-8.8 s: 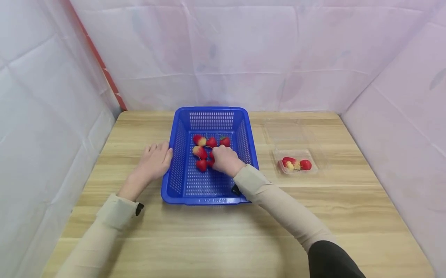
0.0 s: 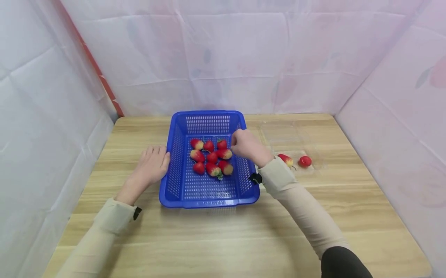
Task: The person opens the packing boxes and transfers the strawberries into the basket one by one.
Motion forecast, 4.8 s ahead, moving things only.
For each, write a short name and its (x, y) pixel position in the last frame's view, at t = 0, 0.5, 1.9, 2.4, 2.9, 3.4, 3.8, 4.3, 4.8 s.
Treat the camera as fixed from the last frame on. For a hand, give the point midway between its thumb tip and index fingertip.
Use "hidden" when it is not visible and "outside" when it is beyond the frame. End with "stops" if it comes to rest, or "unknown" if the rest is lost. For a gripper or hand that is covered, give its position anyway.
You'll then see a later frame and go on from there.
red and yellow strawberry: (286, 160) (286, 160) (282, 158) (283, 159) (285, 152) (281, 149) (279, 144) (272, 132) (247, 132)
right hand: (241, 148) (274, 143) (292, 159) (293, 159) (294, 154) (289, 151) (288, 146) (281, 133) (254, 132)

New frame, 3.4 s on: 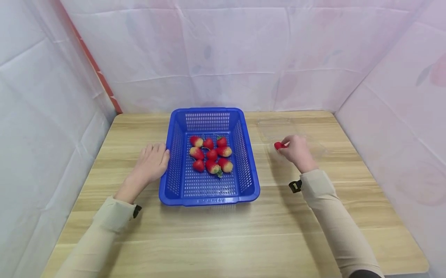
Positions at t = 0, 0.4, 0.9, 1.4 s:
red and yellow strawberry: (281, 147) (279, 142) (272, 130) (248, 130)
right hand: (289, 148) (288, 144) (281, 130) (255, 130)

